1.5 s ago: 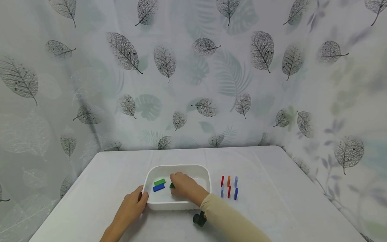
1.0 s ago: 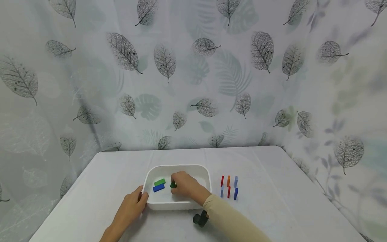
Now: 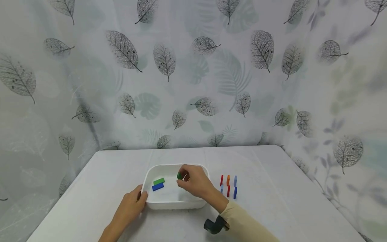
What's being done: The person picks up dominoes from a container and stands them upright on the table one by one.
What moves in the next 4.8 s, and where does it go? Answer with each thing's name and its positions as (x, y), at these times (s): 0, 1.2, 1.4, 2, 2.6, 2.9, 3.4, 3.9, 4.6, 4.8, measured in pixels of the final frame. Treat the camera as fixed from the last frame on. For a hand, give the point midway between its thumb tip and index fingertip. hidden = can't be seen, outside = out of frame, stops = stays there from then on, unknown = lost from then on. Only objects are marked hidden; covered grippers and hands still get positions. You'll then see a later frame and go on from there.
dark green domino: (180, 177) (210, 182) (214, 186) (218, 199) (220, 201) stops
right hand: (180, 179) (210, 186) (215, 190) (219, 202) (221, 204) (221, 205) (221, 205) (220, 197) (184, 185) (178, 184)

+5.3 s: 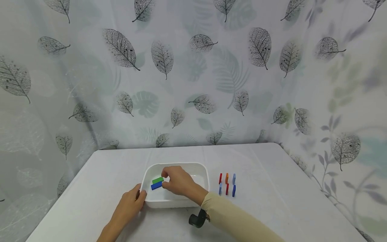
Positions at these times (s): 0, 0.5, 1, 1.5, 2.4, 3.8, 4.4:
light green domino: (158, 180) (158, 180) (157, 179) (158, 182) hidden (163, 178) (168, 175)

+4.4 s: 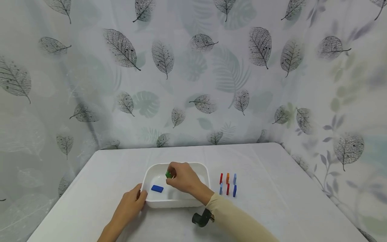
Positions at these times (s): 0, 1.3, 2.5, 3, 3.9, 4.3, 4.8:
light green domino: (169, 175) (182, 172) (203, 174) (207, 175) (220, 182) (225, 187) (227, 194)
right hand: (169, 178) (182, 175) (204, 177) (209, 178) (220, 185) (225, 191) (227, 198)

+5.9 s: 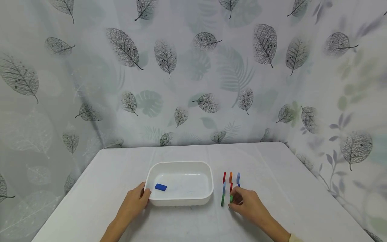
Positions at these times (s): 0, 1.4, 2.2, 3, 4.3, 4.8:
right hand: (232, 203) (187, 180) (162, 187) (161, 190) (163, 187) (163, 185)

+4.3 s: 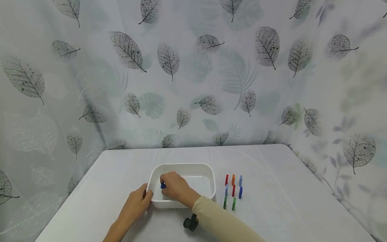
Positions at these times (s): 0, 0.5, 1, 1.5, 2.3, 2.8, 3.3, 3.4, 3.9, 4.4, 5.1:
dark blue domino: (163, 186) (164, 183) (167, 181) (175, 177) (187, 174) (196, 174) (211, 175) (214, 175) (226, 181) (236, 188) (240, 195)
right hand: (165, 188) (165, 186) (168, 183) (175, 179) (187, 176) (196, 177) (210, 177) (214, 177) (226, 183) (236, 191) (241, 199)

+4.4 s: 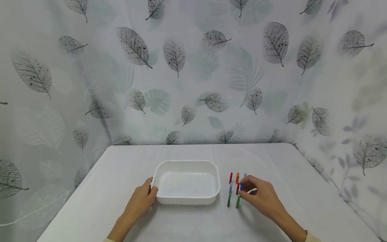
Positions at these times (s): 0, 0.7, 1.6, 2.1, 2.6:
dark blue domino: (241, 187) (245, 194) (246, 199) (245, 200) (245, 203)
right hand: (241, 190) (246, 197) (245, 202) (245, 203) (247, 191)

